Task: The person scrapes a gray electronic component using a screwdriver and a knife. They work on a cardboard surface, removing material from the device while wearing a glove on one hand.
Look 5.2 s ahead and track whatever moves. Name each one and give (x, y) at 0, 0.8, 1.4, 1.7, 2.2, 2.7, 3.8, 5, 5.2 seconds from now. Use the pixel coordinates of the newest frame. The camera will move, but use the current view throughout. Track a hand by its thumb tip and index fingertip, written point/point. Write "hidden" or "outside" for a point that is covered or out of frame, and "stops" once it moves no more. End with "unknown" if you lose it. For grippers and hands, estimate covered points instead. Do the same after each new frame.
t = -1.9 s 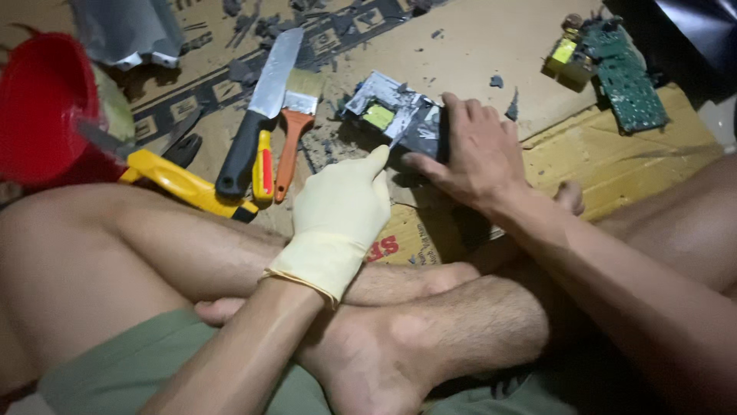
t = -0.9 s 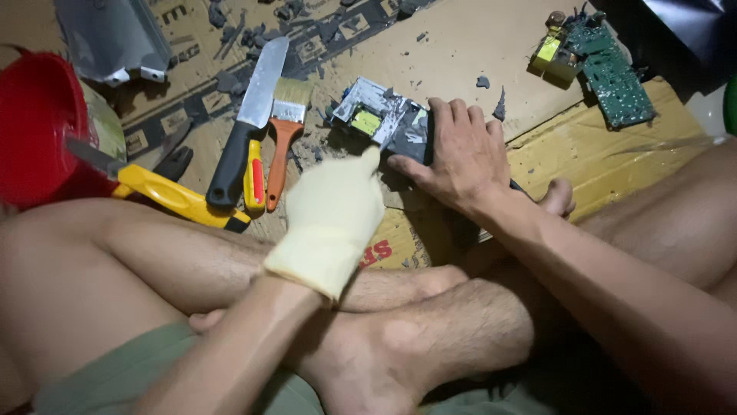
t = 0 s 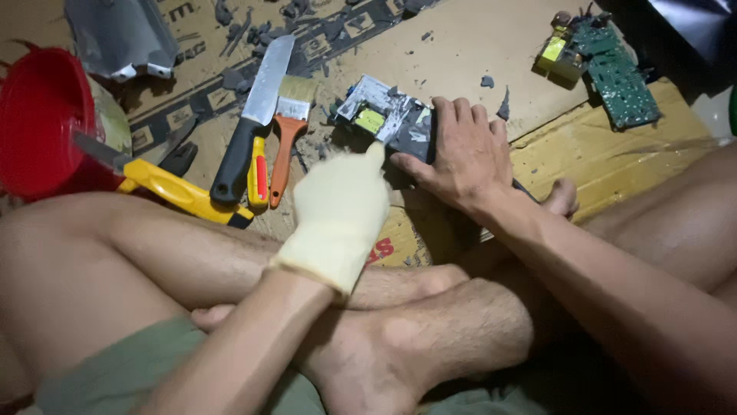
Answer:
flathead screwdriver: (380, 143) (383, 136) (384, 137) (380, 150) (371, 141) (367, 157) (363, 155) (363, 150) (365, 147)
left hand: (372, 151)/(376, 162) (376, 151)/(381, 165) (373, 167)/(378, 167) (368, 174)/(374, 167) (362, 155)/(367, 153) (358, 194)/(365, 157) (352, 173)/(363, 153) (355, 177)/(355, 155) (356, 158)/(366, 162)
right hand: (400, 159)/(435, 105) (401, 161)/(436, 106) (403, 161)/(438, 104) (399, 166)/(438, 107) (402, 163)/(439, 108) (376, 160)/(413, 106) (384, 158)/(410, 112) (382, 160)/(412, 109) (386, 163)/(414, 113)

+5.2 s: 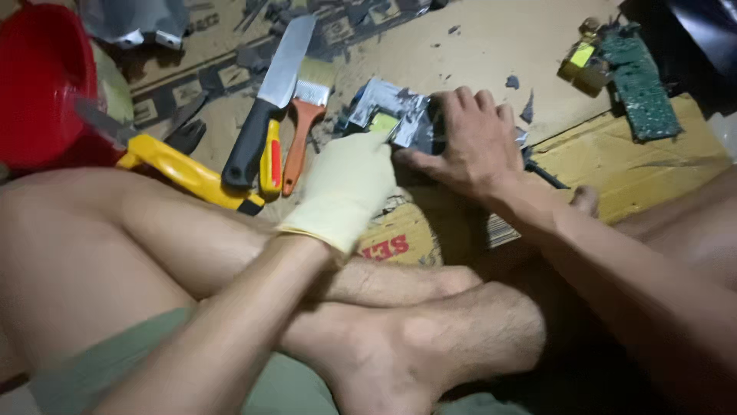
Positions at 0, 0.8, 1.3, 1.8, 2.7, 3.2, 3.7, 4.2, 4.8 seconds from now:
flathead screwdriver: (389, 139) hidden hidden (380, 144) (379, 143) (383, 142) (383, 145) (391, 118) (367, 130)
left hand: (380, 150)/(388, 154) (391, 163)/(398, 175) (416, 162)/(426, 178) (382, 145)/(395, 164) (382, 144)/(355, 182) (377, 149)/(365, 181) (384, 149)/(369, 177) (378, 143)/(375, 155) (369, 137)/(366, 150)

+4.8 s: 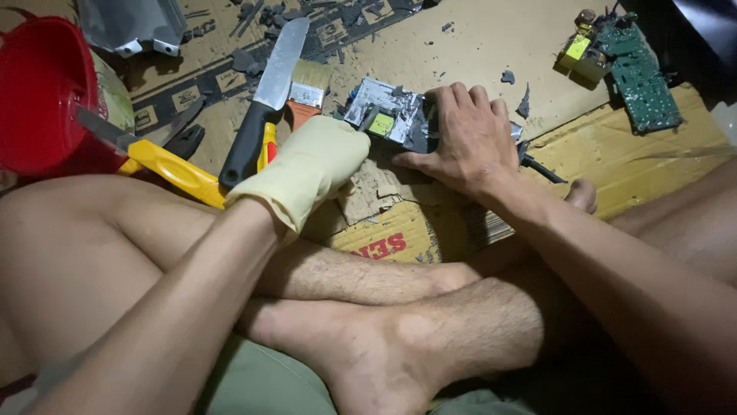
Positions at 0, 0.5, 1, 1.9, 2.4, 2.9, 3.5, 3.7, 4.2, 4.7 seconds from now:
flathead screwdriver: (362, 130) (364, 160) (330, 151) (332, 145) (387, 169) (384, 150) (388, 141) (390, 138) (390, 124) (386, 128)
left hand: (362, 137)/(361, 150) (360, 167)/(367, 185) (330, 154)/(337, 176) (328, 150)/(341, 174) (394, 179)/(396, 191) (383, 156)/(380, 179) (390, 133)/(382, 161) (390, 139)/(386, 169) (390, 125)/(381, 152) (388, 129)/(379, 159)
right hand: (402, 159)/(431, 101) (392, 148)/(415, 105) (391, 139)/(415, 118) (391, 131)/(417, 121) (401, 152)/(449, 112) (393, 172)/(444, 129) (393, 160)/(445, 125) (392, 166)/(449, 125) (392, 170)/(448, 129) (399, 168)/(449, 128)

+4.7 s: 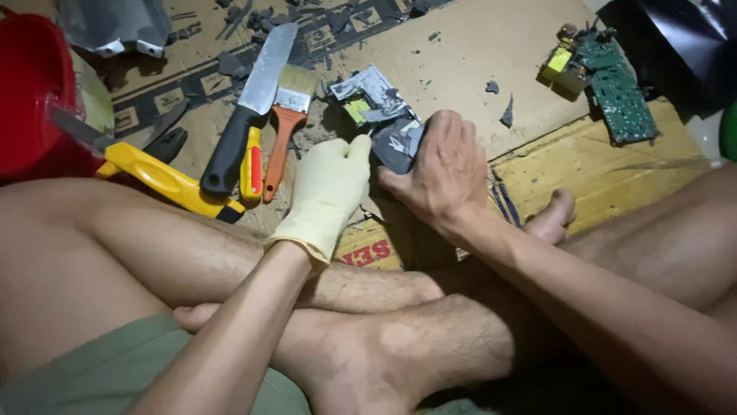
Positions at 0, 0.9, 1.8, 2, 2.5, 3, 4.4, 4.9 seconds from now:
gray electronic power supply unit: (408, 139) (408, 136) (402, 141) (400, 140) (396, 136) (409, 142) (411, 159) (411, 154)
flathead screwdriver: (368, 136) (354, 146) (314, 172) (313, 174) (309, 171) (290, 178) (298, 184) (299, 184)
left hand: (370, 137)/(363, 166) (356, 159)/(363, 190) (306, 175)/(307, 198) (307, 173)/(306, 198) (304, 172)/(302, 199) (302, 184)/(297, 199) (314, 184)/(303, 201) (314, 185)/(303, 201)
right hand: (382, 176)/(431, 136) (385, 170)/(431, 126) (325, 163)/(342, 136) (329, 157)/(338, 129) (311, 105)/(357, 133) (388, 183)/(411, 119) (405, 163)/(418, 133) (421, 173)/(437, 129)

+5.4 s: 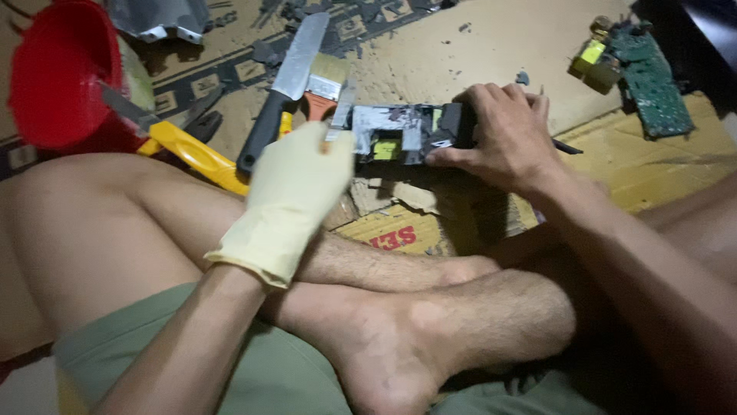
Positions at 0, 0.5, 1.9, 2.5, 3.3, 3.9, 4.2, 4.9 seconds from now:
gray electronic power supply unit: (442, 133) (453, 128) (440, 123) (441, 121) (439, 131) (436, 134) (440, 148) (443, 144)
flathead screwdriver: (334, 130) hidden (371, 181) (379, 148) (381, 163) (349, 170) (351, 162) (370, 159)
left hand: (351, 135)/(333, 154) (412, 105)/(395, 132) (367, 189)/(360, 207) (383, 150)/(370, 164) (382, 168)/(373, 186) (351, 175)/(345, 188) (341, 167)/(335, 197) (403, 156)/(387, 171)
right hand: (428, 162)/(461, 104) (431, 155)/(465, 105) (414, 117)/(443, 107) (418, 85)/(445, 109) (415, 95)/(445, 115) (432, 175)/(459, 110) (438, 186)/(449, 123) (418, 182)/(455, 129)

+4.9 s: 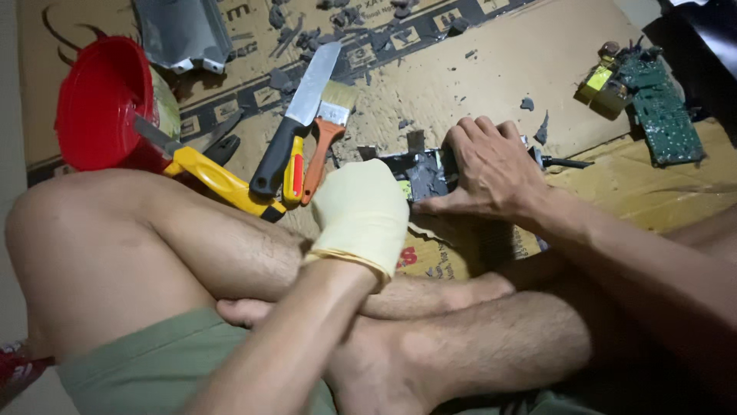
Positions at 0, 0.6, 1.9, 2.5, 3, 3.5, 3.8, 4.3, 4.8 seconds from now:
flathead screwdriver: (372, 185) (386, 181) (377, 187) (367, 190) (358, 193) (346, 195) hidden hidden hidden
left hand: (402, 184)/(388, 196) (396, 181)/(384, 188) (371, 191)/(369, 202) (365, 146)/(348, 162) (352, 195)/(356, 205) (346, 202)/(351, 211) (360, 193)/(354, 201) (402, 190)/(393, 183) (436, 192)/(418, 177)
right hand: (418, 207)/(457, 155) (416, 194)/(463, 152) (411, 207)/(463, 154) (414, 205)/(457, 153) (411, 207)/(460, 152) (414, 203)/(459, 152) (411, 208)/(459, 153) (419, 191)/(473, 149) (424, 197)/(475, 149)

